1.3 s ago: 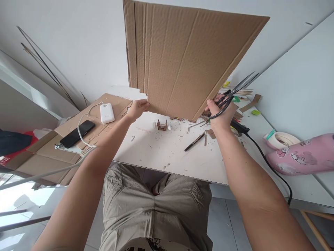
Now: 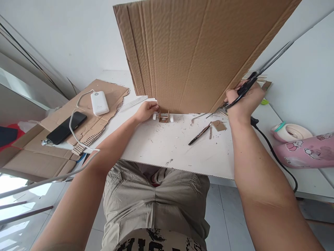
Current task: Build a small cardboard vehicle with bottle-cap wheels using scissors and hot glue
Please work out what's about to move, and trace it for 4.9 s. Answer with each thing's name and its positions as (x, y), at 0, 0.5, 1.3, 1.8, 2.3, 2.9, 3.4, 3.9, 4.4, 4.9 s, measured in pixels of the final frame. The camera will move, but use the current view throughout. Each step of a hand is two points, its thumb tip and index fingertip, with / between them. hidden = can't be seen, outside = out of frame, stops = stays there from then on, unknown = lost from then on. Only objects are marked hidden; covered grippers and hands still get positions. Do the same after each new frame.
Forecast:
large notched cardboard sheet: (194, 52) (173, 46) (152, 36) (153, 53) (160, 64) (181, 11) (145, 18) (172, 57) (186, 60) (202, 53)
black-handled scissors: (250, 82) (240, 84) (217, 93) (212, 94) (210, 97) (227, 91) (250, 86) (250, 82) (248, 84) (274, 79)
left hand: (159, 107)/(154, 112) (152, 100)/(146, 104) (145, 93)/(137, 98) (139, 93)/(131, 99) (144, 95)/(133, 101) (143, 82)/(135, 86) outside (173, 13)/outside (128, 30)/(121, 4) (156, 95)/(153, 95)
right hand: (221, 91)/(232, 89) (211, 88)/(221, 86) (196, 88)/(204, 98) (184, 98)/(194, 100) (181, 94)/(195, 102) (189, 91)/(198, 96) (216, 77)/(220, 86) (208, 83)/(219, 83) (213, 86)/(229, 88) (231, 88)/(251, 88)

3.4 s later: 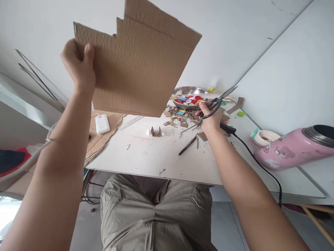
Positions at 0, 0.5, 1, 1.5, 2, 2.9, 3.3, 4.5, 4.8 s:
large notched cardboard sheet: (137, 66) (158, 88) (171, 87) (181, 83) (186, 84) (188, 85) (183, 85) (177, 84) (180, 85)
black-handled scissors: (216, 105) (214, 102) (217, 103) (228, 100) (240, 107) (188, 152) stops
left hand: (89, 46)/(78, 51) (154, 64)/(157, 53) (126, 73)/(121, 61) (150, 115)/(148, 115) (154, 119)/(150, 122) (155, 119)/(149, 123) (151, 118)/(147, 120) (147, 117)/(143, 119) (148, 118)/(145, 120)
right hand: (194, 99)/(199, 105) (189, 103)/(198, 103) (196, 105)/(208, 105) (209, 106)/(224, 105) (245, 85)/(245, 95) (184, 144)/(182, 139) (164, 137)/(159, 132) (155, 133)/(152, 127) (155, 133)/(153, 125)

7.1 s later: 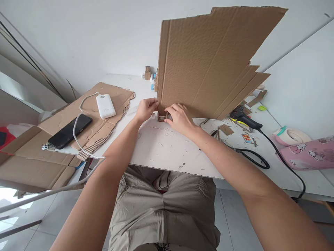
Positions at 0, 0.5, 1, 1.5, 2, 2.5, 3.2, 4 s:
large notched cardboard sheet: (210, 64) (213, 65) (215, 61) (211, 65) (212, 65) (215, 64) (213, 64) (203, 46)
black pen: (213, 135) (213, 135) (213, 135) (202, 143) (185, 107) (181, 116) (181, 116) (189, 121)
left hand: (159, 104)/(156, 107) (159, 105)/(156, 108) (160, 104)/(156, 107) (159, 104)/(156, 106) (159, 104)/(155, 107) (160, 104)/(156, 107) (160, 104)/(156, 106) (153, 100)/(152, 101)
right hand: (162, 119)/(160, 113) (162, 119)/(160, 113) (190, 127)/(182, 127) (204, 138)/(200, 146) (185, 105)/(181, 106) (177, 110)/(175, 117) (176, 110)/(174, 118) (174, 117)/(182, 126)

